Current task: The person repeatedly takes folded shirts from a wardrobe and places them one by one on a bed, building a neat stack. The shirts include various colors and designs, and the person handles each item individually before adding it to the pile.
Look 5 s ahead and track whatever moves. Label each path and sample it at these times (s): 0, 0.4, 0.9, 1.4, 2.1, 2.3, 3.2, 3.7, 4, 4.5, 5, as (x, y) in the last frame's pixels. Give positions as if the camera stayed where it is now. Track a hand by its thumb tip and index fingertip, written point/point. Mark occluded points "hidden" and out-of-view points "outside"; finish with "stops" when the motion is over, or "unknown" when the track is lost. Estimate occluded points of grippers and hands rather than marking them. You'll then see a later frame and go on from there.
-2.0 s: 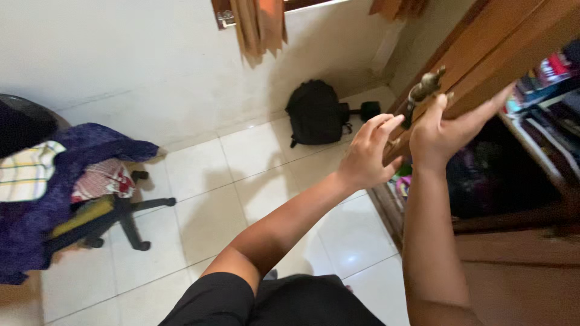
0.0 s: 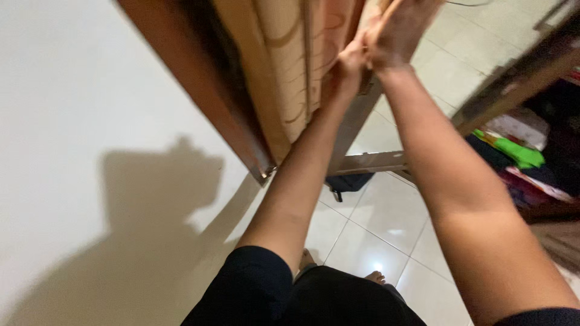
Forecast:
wooden wardrobe door with mirror: (435, 86) (417, 62) (383, 52) stops
left hand: (363, 40)/(368, 30) (397, 130)/(387, 99) (525, 197)/(526, 168) outside outside outside outside outside outside outside outside
right hand: (383, 18)/outside (414, 180)/(420, 196) outside outside outside outside outside outside outside outside outside

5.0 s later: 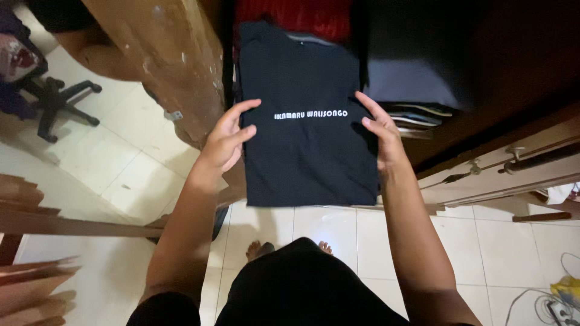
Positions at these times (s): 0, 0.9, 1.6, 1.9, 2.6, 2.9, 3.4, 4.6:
folded black T-shirt with white lettering: (308, 118) (296, 141) (271, 153) (291, 170) outside outside outside outside
left hand: (256, 132)/(260, 106) (241, 162)/(229, 122) (205, 199)/(186, 167) (221, 189)/(214, 153) outside/(399, 289) outside outside outside
right hand: (362, 123)/(354, 98) (345, 158)/(346, 112) (314, 170)/(313, 125) (328, 188)/(339, 148) outside outside outside unknown

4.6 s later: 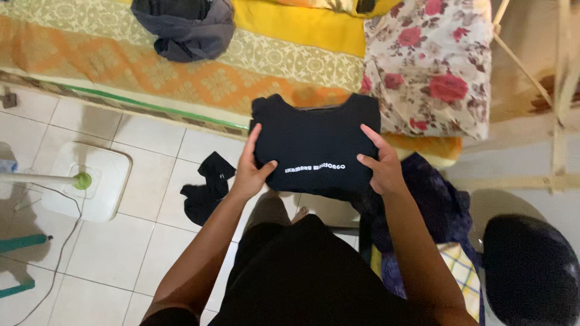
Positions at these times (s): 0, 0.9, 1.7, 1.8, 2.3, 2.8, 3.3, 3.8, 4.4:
folded black T-shirt with white lettering: (315, 147) (332, 61) (330, 66) stops
crumpled gray and black garment: (184, 25) (184, 25) (184, 25) (184, 25) (184, 25) (184, 25) (184, 25) (184, 25) (179, 5)
left hand: (275, 162)/(261, 124) (306, 54)/(302, 30) (298, 94)/(298, 86) (304, 93)/(304, 82) (317, 59)/(313, 43) (307, 73)/(299, 56) (293, 126)/(286, 113) (237, 104)/(227, 91) (184, 34)/(170, 29)
right hand: (357, 161)/(360, 128) (361, 67)/(368, 47) (352, 109)/(358, 97) (349, 105)/(355, 91) (343, 73)/(358, 59) (338, 94)/(353, 80) (334, 139)/(343, 124) (281, 100)/(286, 100) (194, 25)/(211, 12)

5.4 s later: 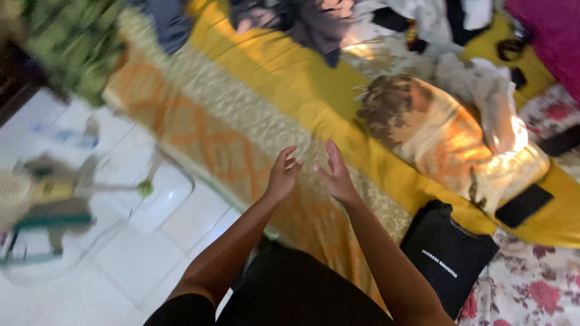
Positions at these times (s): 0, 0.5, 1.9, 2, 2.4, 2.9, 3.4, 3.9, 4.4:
left hand: (300, 163)/(294, 147) outside outside outside outside outside unknown
right hand: (315, 166)/(329, 139) outside/(180, 291) outside outside outside outside outside unknown

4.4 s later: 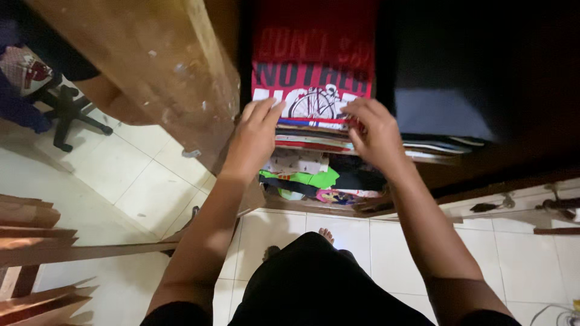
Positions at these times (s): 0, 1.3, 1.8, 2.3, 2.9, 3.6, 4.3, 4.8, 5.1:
folded crimson T-shirt with bicycle print: (313, 59) (316, 67) (319, 93) (318, 114) (323, 131) (304, 196) (354, 271) outside outside
left hand: (275, 121)/(283, 104) (262, 118)/(270, 104) (271, 158)/(273, 138) (279, 159)/(284, 118) (285, 146)/(290, 124) (256, 224)/(238, 179) (315, 259)/(326, 218) outside outside
right hand: (352, 124)/(344, 108) (380, 121)/(375, 113) (381, 140)/(382, 121) (369, 150)/(366, 112) (362, 150)/(363, 120) (345, 216)/(359, 160) (382, 316)/(425, 289) outside outside

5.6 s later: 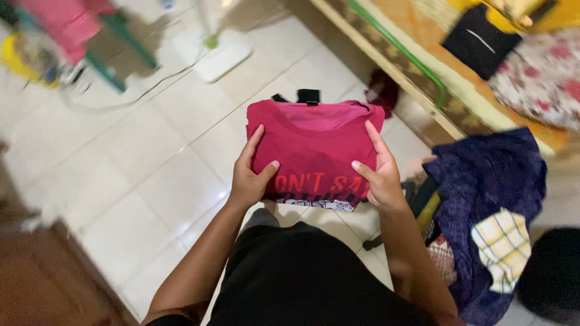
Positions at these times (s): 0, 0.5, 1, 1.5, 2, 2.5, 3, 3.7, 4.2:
folded crimson T-shirt with bicycle print: (314, 154) (429, 44) (505, 17) outside (505, 19) (508, 17) (516, 8) hidden hidden
left hand: (277, 163)/(263, 126) (372, 68)/(384, 34) (442, 46)/(450, 22) (467, 30)/(477, 14) (454, 44)/(462, 34) (443, 50)/(450, 43) (402, 35)/(396, 27) (211, 122)/(189, 123) outside
right hand: (351, 164)/(365, 123) (431, 105)/(459, 83) (486, 78)/(504, 62) (504, 54)/(517, 41) (480, 76)/(496, 71) (479, 77)/(490, 67) (422, 39)/(422, 23) (244, 70)/(228, 60) (38, 17)/(13, 2)

